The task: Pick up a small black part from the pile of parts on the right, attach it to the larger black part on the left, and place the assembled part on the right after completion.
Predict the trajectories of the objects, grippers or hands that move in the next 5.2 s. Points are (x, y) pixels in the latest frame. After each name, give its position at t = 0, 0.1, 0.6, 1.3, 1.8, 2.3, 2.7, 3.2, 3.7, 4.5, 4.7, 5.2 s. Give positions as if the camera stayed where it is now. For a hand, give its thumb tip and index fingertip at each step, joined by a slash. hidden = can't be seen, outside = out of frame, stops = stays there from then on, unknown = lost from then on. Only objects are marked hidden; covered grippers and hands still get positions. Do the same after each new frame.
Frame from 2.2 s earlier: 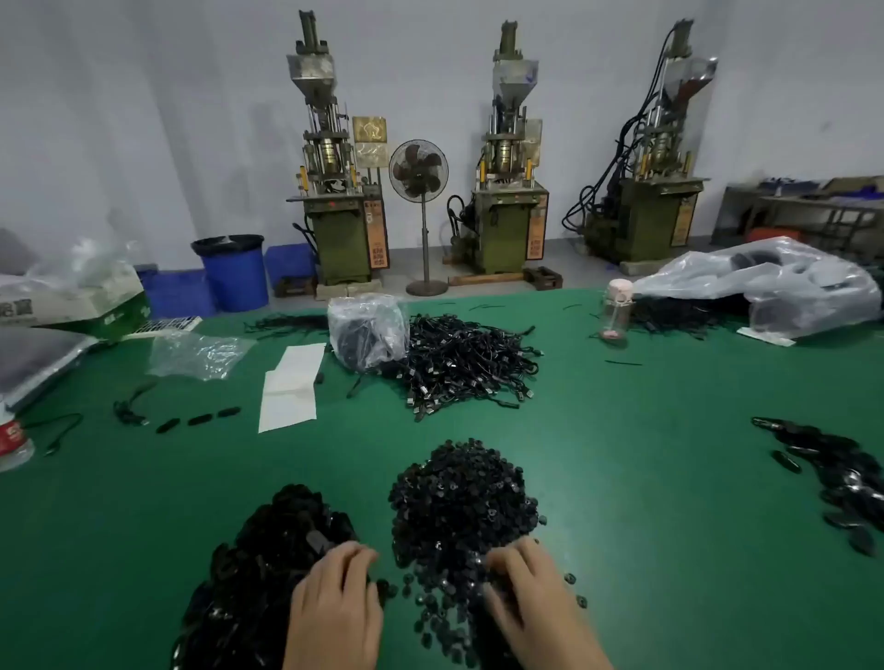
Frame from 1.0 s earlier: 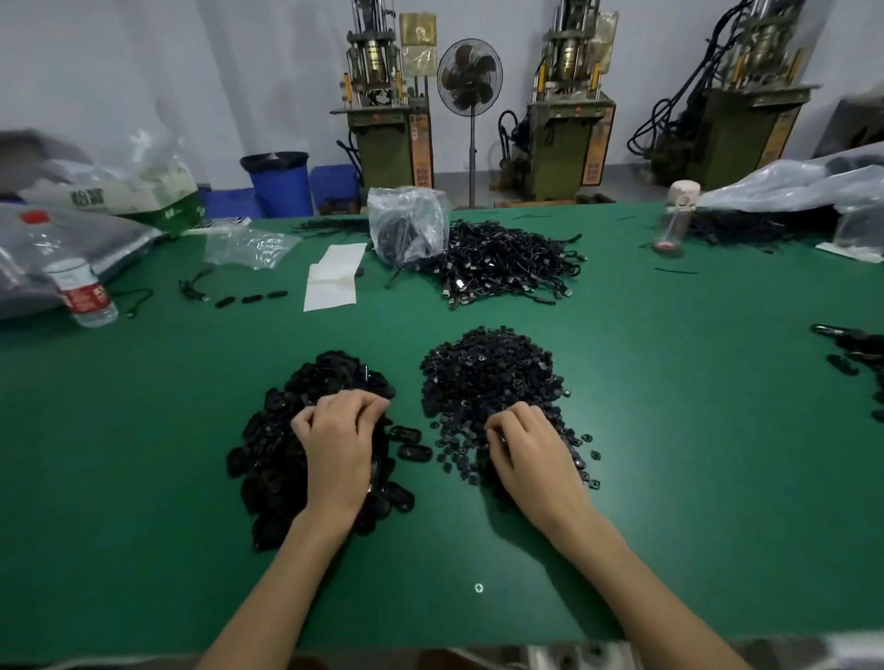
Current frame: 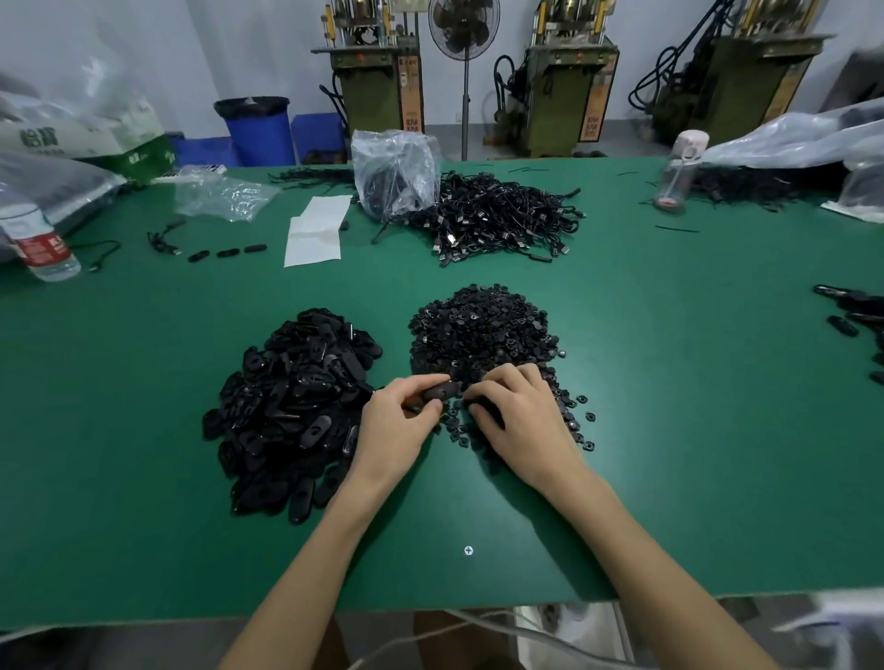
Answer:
black oval plastic shell: (442, 392) (443, 394) (447, 391) (447, 383) (451, 376) (447, 377) (446, 372) (456, 380) (454, 390) (457, 387) (458, 386) (445, 399)
small black plastic button: hidden hidden hidden (499, 369) (467, 381) (466, 379) (465, 381) (466, 379) (457, 387) hidden hidden hidden
left hand: (435, 401)/(445, 376) (438, 402)/(446, 375) (442, 400)/(446, 378) (442, 390)/(443, 376) (446, 393)/(443, 360) (449, 392)/(446, 364) (442, 386)/(442, 368) (444, 391)/(446, 377) (450, 394)/(451, 383) (449, 392)/(449, 389) (452, 403)/(450, 396) (443, 408)/(447, 398)
right hand: (473, 403)/(471, 392) (476, 405)/(476, 397) (486, 401)/(485, 399) (508, 374)/(499, 359) (475, 384)/(470, 378) (474, 387)/(467, 378) (470, 387)/(467, 379) (471, 387)/(473, 383) (465, 392)/(466, 389) (468, 397)/(449, 376) (474, 384)/(464, 362) (466, 401)/(458, 390)

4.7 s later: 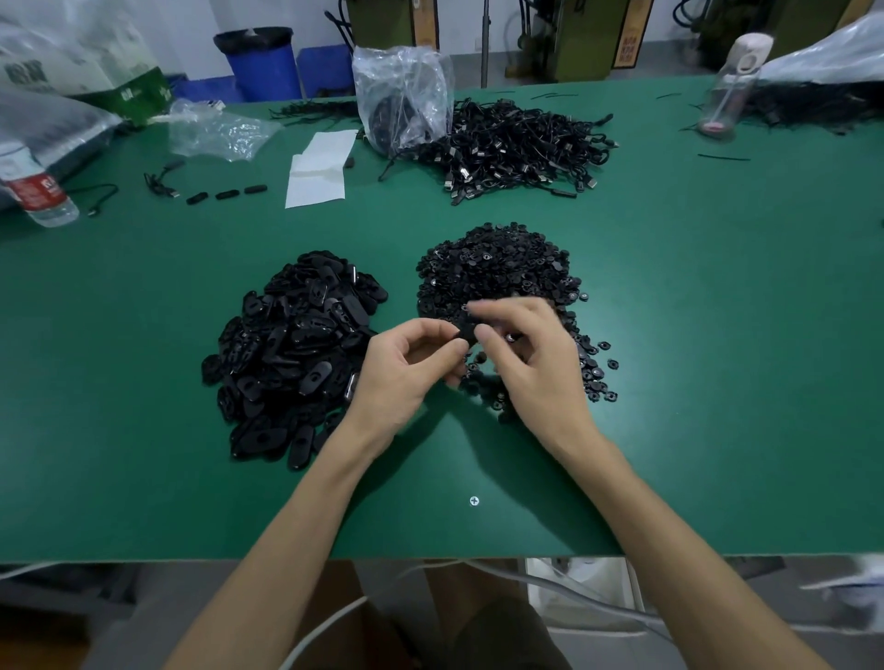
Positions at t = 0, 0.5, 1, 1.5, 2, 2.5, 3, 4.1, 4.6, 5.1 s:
black oval plastic shell: (466, 330) (451, 344) (463, 340) (464, 335) (621, 324) (617, 324) stops
black oval plastic shell: hidden hidden hidden hidden hidden (414, 342) (473, 308) (477, 320) (477, 317) (471, 316)
left hand: (460, 349)/(458, 342) (451, 354)/(455, 344) (457, 353)/(458, 342) (460, 344)/(464, 330) (363, 318)/(371, 310) (420, 332)/(408, 327) (454, 303)/(471, 297) (461, 324)/(471, 312) (468, 324)/(471, 309) (468, 330)/(464, 306)
right hand: (484, 328)/(473, 304) (475, 347)/(466, 335) (482, 342)/(474, 333) (481, 342)/(478, 330) (636, 319)/(632, 317) (576, 323)/(575, 312) (472, 349)/(484, 346) (497, 318)/(489, 300) (495, 320)/(490, 303) (492, 320)/(498, 296)

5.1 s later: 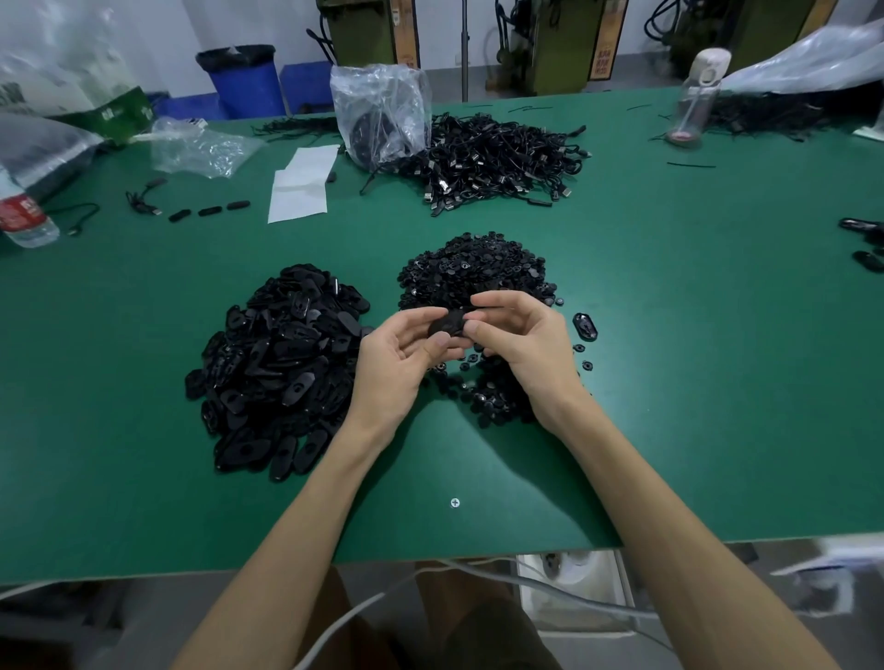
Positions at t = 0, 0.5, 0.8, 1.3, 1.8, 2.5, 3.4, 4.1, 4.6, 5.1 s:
black oval plastic shell: (449, 323) (425, 332) (435, 328) (449, 330) (447, 333) (451, 337) (454, 326) (442, 338) (457, 332) (547, 299)
small black plastic button: (464, 321) (447, 331) (455, 329) (456, 329) (456, 329) (458, 331) hidden hidden hidden hidden
left hand: (447, 337)/(442, 314) (411, 310)/(441, 332) (430, 335)/(440, 307) (451, 343)/(450, 327) (447, 345)/(450, 332) (449, 350)/(453, 333) (450, 339)/(451, 332) (443, 346)/(450, 341) (449, 343)/(456, 333) (384, 318)/(386, 301)
right hand: (469, 327)/(475, 303) (453, 341)/(457, 318) (460, 335)/(465, 313) (467, 339)/(466, 318) (467, 341)/(462, 322) (470, 339)/(464, 329) (465, 327)/(460, 316) (455, 341)/(459, 336) (467, 334)/(468, 330) (553, 300)/(551, 294)

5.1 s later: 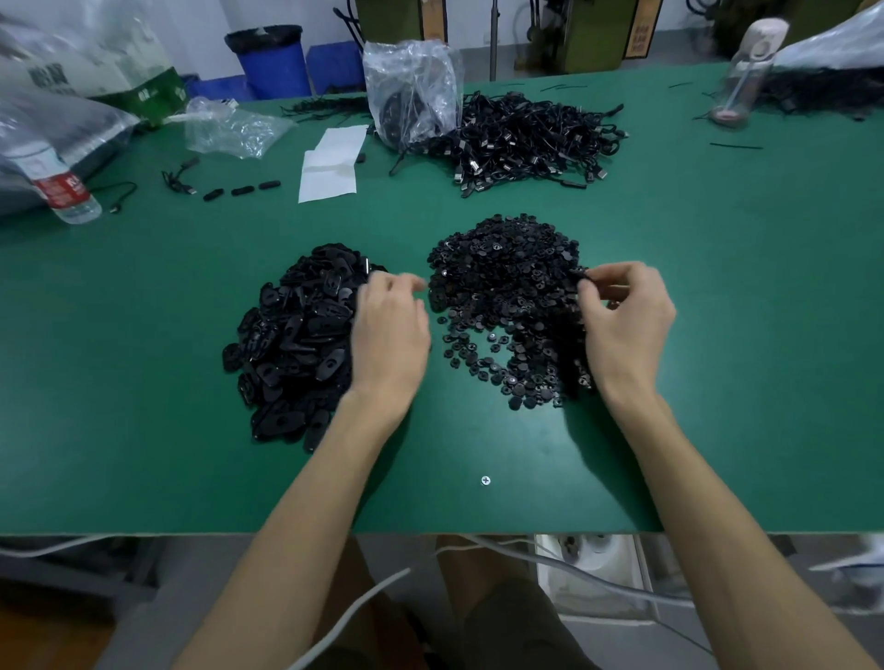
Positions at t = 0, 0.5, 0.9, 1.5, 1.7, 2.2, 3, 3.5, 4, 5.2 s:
black oval plastic shell: (584, 280) (590, 291) (594, 300) stops
black oval plastic shell: hidden (421, 295) (460, 303) (479, 302) (474, 301) (468, 302) (484, 302) stops
small black plastic button: hidden hidden hidden (512, 287) (495, 295) (478, 312) (497, 303) (497, 305) (496, 307) hidden
left hand: (416, 297)/(418, 280) (422, 294)/(416, 289) (459, 308)/(465, 295) (472, 315)/(468, 291) (469, 313)/(464, 293) (468, 316)/(466, 288) (477, 317)/(478, 290) (488, 324)/(488, 297) (487, 323)/(486, 297) (485, 316)/(483, 302)
right hand: (589, 283)/(588, 276) (553, 300)/(555, 289) (483, 335)/(485, 323) (516, 293)/(515, 280) (504, 300)/(498, 291) (489, 317)/(483, 307) (505, 307)/(503, 298) (506, 307)/(502, 303) stops

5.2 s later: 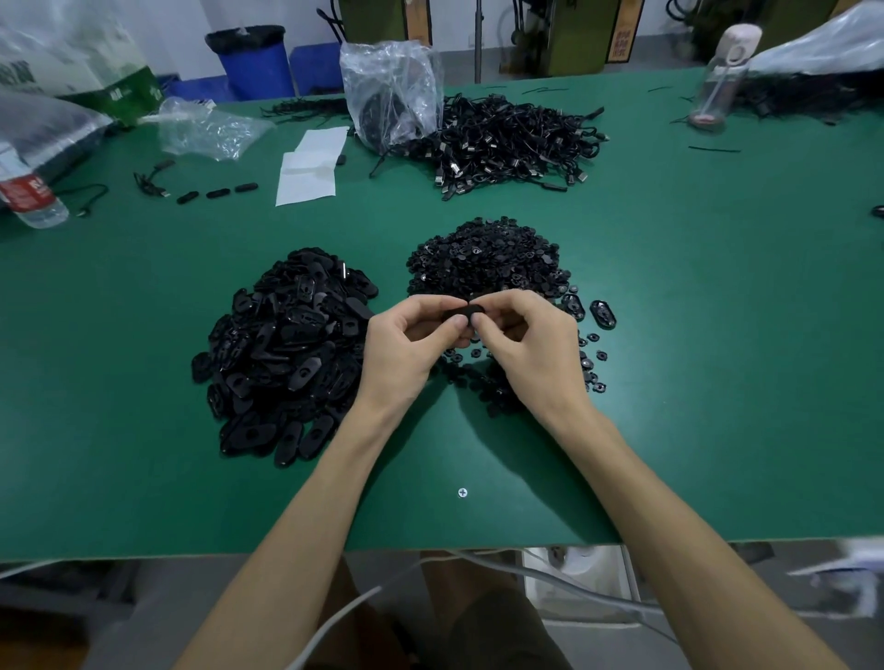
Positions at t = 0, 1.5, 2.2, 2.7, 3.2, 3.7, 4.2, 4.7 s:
black oval plastic shell: (466, 312) (564, 283) hidden hidden hidden hidden hidden hidden
small black plastic button: hidden hidden hidden (510, 306) (491, 302) (489, 302) (492, 307) (482, 311)
left hand: (462, 322)/(460, 308) (401, 301)/(404, 285) (339, 303)/(333, 308) (473, 314)/(479, 316) (466, 312)/(468, 310) (463, 318)/(467, 300) (472, 322)/(468, 298) (458, 307)/(467, 303)
right hand: (479, 316)/(474, 308) (567, 286)/(563, 281) (495, 325)/(502, 314) (518, 304)/(518, 308) (499, 304)/(492, 303) (498, 303)/(491, 300) (497, 312)/(493, 304) (485, 317)/(486, 310)

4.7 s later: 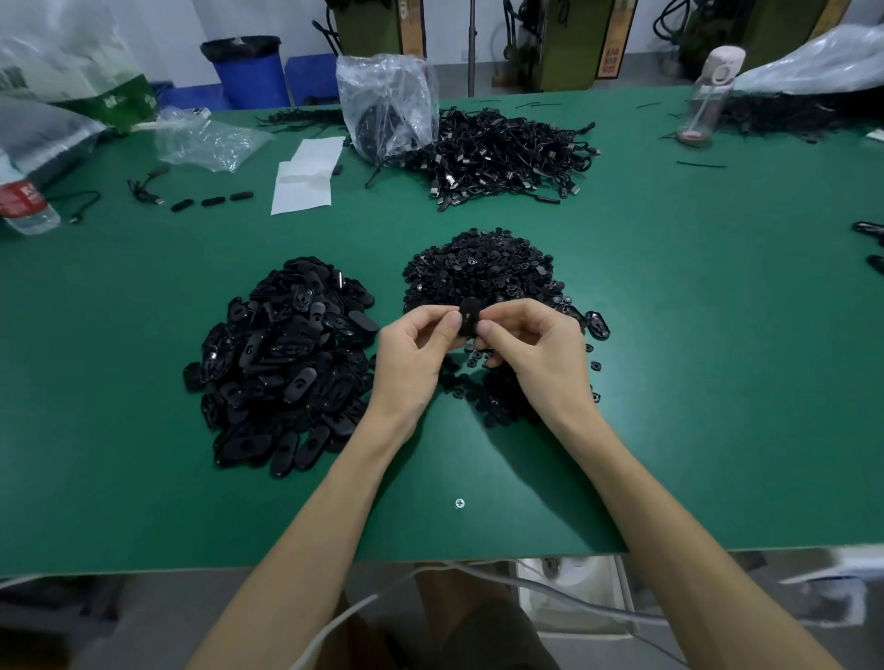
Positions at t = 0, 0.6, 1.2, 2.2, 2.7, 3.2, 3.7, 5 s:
left hand: (454, 317)/(463, 313) (449, 324)/(460, 308) (471, 330)/(467, 317) (472, 335)/(474, 327) (459, 325)/(461, 325) (473, 332)/(473, 334) (468, 340)/(472, 338) (458, 308)/(479, 325)

